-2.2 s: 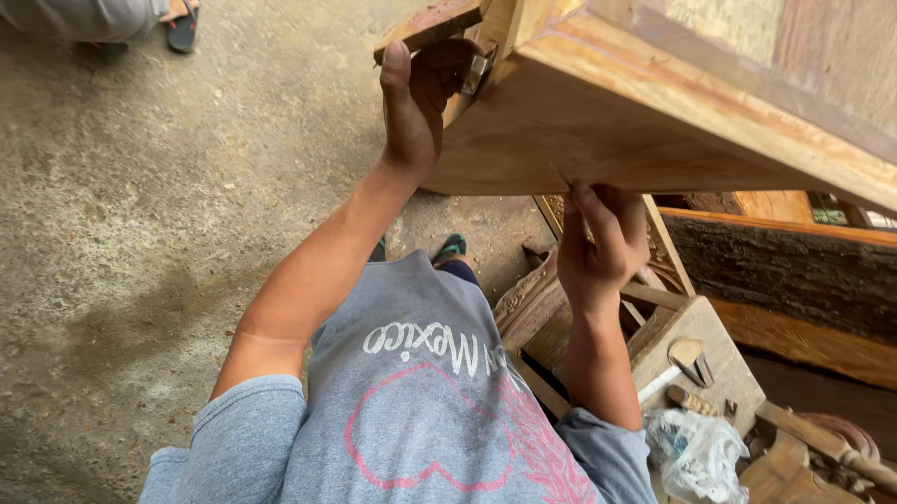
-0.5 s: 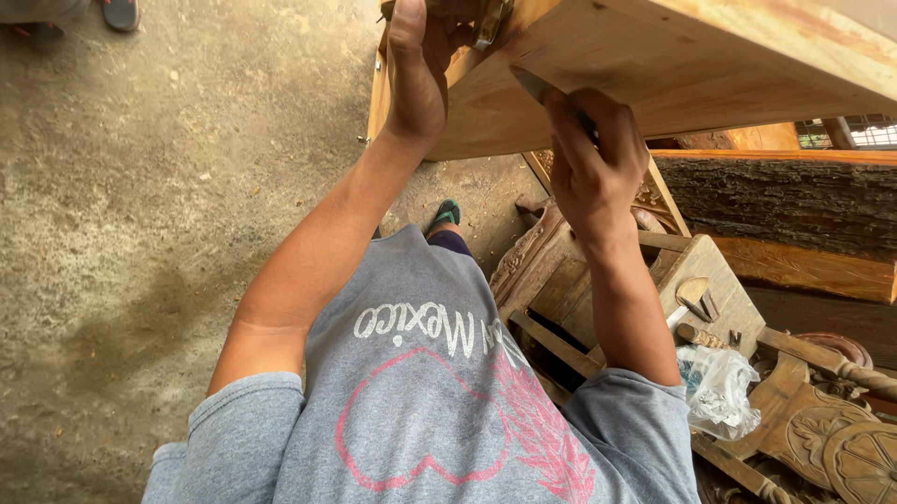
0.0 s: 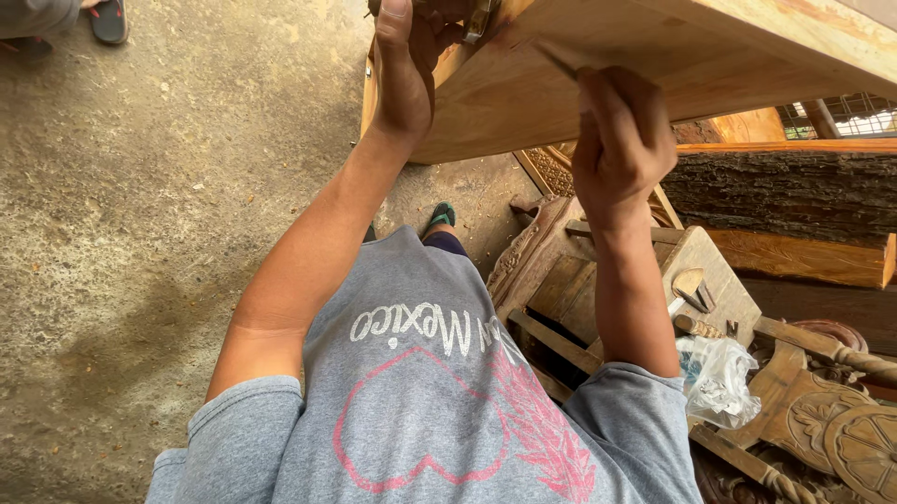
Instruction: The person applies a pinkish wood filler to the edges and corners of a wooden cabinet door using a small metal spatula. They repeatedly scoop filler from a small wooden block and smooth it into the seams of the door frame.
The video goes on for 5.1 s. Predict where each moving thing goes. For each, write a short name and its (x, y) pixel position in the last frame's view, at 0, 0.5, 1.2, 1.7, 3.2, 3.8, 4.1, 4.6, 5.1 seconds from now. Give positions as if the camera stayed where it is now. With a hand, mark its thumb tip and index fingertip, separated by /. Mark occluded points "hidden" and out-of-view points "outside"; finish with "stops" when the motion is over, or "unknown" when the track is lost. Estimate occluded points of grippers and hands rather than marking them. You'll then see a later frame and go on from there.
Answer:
small wooden block with pink filler: (421, 6) outside outside outside (411, 25) (383, 3) outside outside (370, 18)
small metal spatula: (566, 67) (539, 74) (569, 55) (560, 58) (669, 145) (659, 36) (598, 68) (657, 48) outside
left hand: (389, 5)/outside (394, 6)/outside (382, 4)/outside (390, 15)/outside (363, 60)/(415, 1) (317, 12)/outside outside outside (310, 21)/outside
right hand: (591, 88)/(582, 70) (576, 92)/(565, 73) (591, 82)/(577, 55) (593, 79)/(580, 58) (657, 167)/(693, 150) (611, 97)/(653, 48) (573, 118)/(624, 78) (653, 98)/(678, 58) (795, 40)/outside

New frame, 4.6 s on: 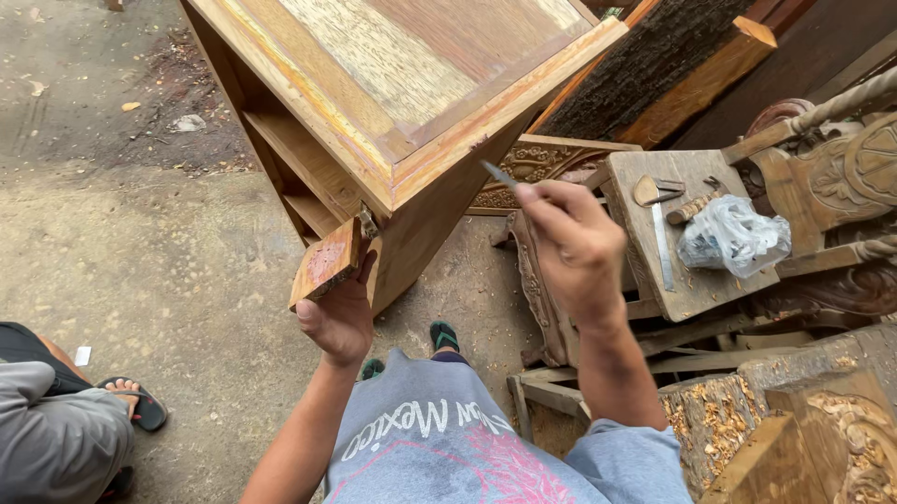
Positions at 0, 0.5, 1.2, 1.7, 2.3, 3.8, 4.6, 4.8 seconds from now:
small wooden block with pink filler: (327, 263) (340, 277) (334, 287) (310, 211) (343, 220) stops
small metal spatula: (507, 179) (543, 131) (573, 136) (473, 192) (471, 179) (460, 182) (477, 178) (496, 166)
left hand: (303, 306)/(325, 240) (323, 320)/(318, 253) (313, 330)/(311, 263) (274, 273)/(315, 198) (315, 262)/(343, 203) (326, 269)/(339, 203) stops
right hand: (530, 197)/(523, 178) (568, 146)/(563, 122) (580, 151)/(580, 131) (475, 199)/(478, 185) (468, 182)/(471, 183) (474, 196)/(469, 179) (481, 185)/(471, 176) (482, 173)/(476, 166)

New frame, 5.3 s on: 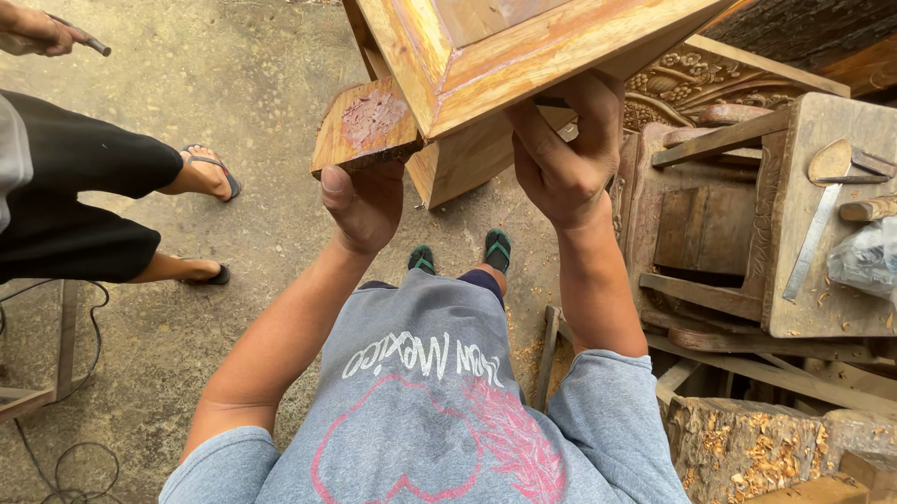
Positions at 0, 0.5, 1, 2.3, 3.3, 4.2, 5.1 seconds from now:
small metal spatula: (547, 101) (561, 102) (577, 83) (479, 110) (514, 99) (554, 43) (595, 91)
left hand: (327, 174)/(364, 98) (327, 178)/(363, 101) (321, 177)/(359, 103) (325, 162)/(365, 89) (323, 159)/(367, 84) (328, 164)/(352, 89) (325, 152)/(359, 86)
right hand: (523, 113)/(504, 92) (553, 103)/(533, 92) (548, 89)/(521, 72) (480, 142)/(482, 119) (512, 113)/(498, 90) (537, 122)/(552, 70) (599, 128)/(613, 86)

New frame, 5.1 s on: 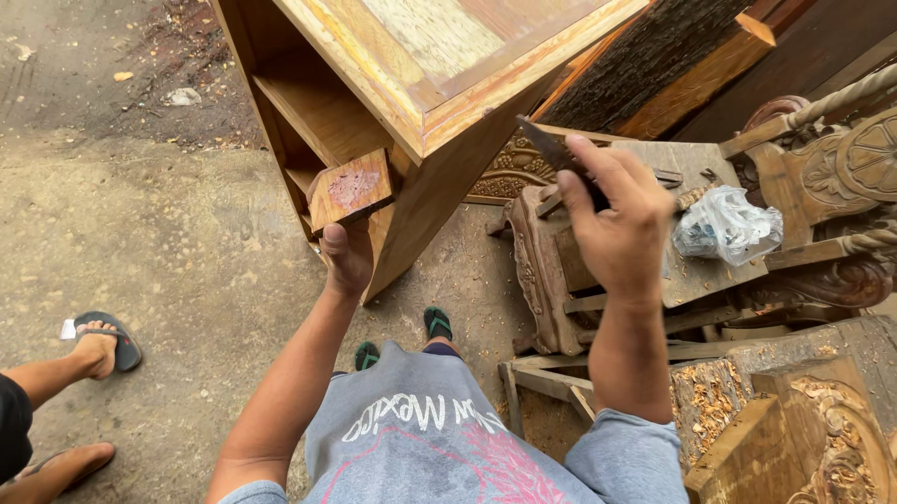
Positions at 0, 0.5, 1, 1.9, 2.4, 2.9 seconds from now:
small wooden block with pink filler: (350, 190) (359, 185) (356, 192) (454, 253) (499, 243) (493, 237)
small metal spatula: (554, 148) (531, 126) (638, 101) (527, 215) (536, 225) (573, 232)
left hand: (330, 228)/(340, 171) (336, 226)/(337, 168) (337, 234)/(338, 178) (492, 259)/(430, 281) (525, 251)/(487, 267) (526, 245)/(475, 263)
right hand: (561, 171)/(565, 144) (551, 140)/(550, 114) (640, 129)/(640, 116) (543, 208)/(532, 196) (550, 218)/(540, 210) (590, 216)/(579, 208)

